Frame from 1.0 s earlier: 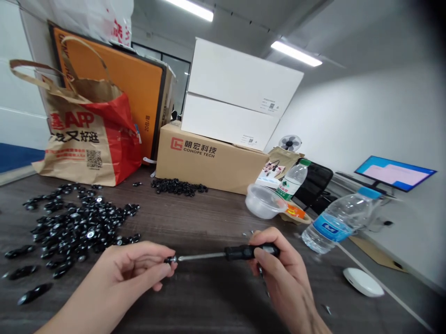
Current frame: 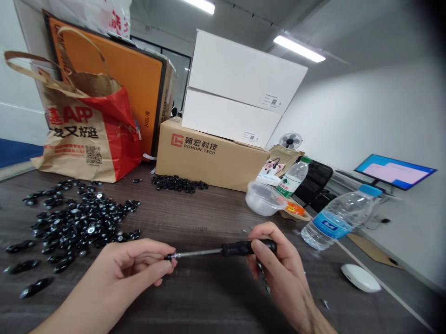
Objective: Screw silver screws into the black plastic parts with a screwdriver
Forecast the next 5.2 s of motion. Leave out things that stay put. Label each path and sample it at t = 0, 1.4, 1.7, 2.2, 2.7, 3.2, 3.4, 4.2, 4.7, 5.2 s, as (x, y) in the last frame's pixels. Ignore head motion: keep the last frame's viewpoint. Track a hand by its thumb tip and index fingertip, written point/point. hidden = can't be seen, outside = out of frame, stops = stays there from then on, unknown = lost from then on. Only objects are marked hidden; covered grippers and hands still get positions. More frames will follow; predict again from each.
black-handled screwdriver: (226, 250) (221, 244) (220, 245) (221, 246) (218, 245) (220, 247) (221, 248) (220, 246) stops
black plastic part with silver screw: (169, 257) (166, 248) (165, 248) (165, 250) (163, 244) (165, 251) (165, 252) (165, 250) (162, 243) (164, 250)
left hand: (177, 263)/(178, 259) (168, 256)/(173, 248) (166, 254)/(172, 245) (167, 256)/(174, 247) (165, 251)/(171, 242) (168, 256)/(175, 247) (168, 258)/(175, 247) (169, 255)/(175, 244) (167, 250)/(170, 244) (168, 254)/(172, 251)
right hand: (253, 235)/(250, 240) (252, 233)/(249, 245) (252, 235)/(250, 245) (254, 232)/(264, 264) (245, 240)/(243, 248) (250, 232)/(248, 251) (249, 236)/(249, 254) (253, 238)/(245, 243) (250, 239)/(244, 244) (250, 236)/(248, 250)

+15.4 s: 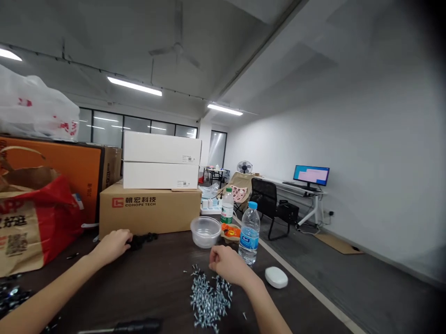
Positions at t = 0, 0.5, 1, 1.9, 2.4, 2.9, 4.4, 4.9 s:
black plastic part: hidden (125, 272) (118, 297) outside outside outside outside outside
silver screw: hidden hidden hidden (156, 283) (135, 313) (134, 315) outside outside
left hand: (134, 244)/(134, 238) (126, 273)/(124, 277) outside outside outside outside (100, 331)/outside outside
right hand: (209, 262)/(212, 262) (197, 263)/(199, 262) (192, 262)/(196, 262) (156, 283)/(152, 288) (142, 307)/(133, 317) (139, 316)/(133, 319) outside outside

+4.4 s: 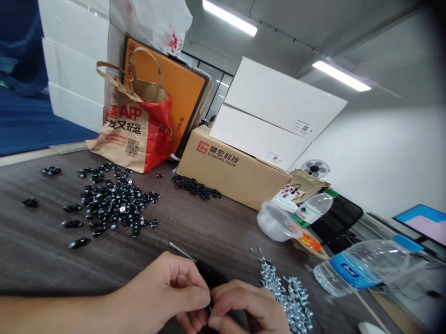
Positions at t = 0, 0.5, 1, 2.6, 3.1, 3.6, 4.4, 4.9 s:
black-handled screwdriver: (199, 264) (199, 264) (199, 264) hidden hidden hidden (239, 253) (237, 249)
black plastic part: (208, 304) (211, 312) (208, 295) (192, 239) (191, 235) (189, 233) stops
silver screw: (211, 311) (211, 321) (210, 300) (195, 241) (194, 237) (193, 234) stops
left hand: (218, 296)/(207, 304) (216, 310)/(207, 314) (212, 291)/(212, 285) (196, 237)/(197, 240) (193, 238)/(196, 236) stops

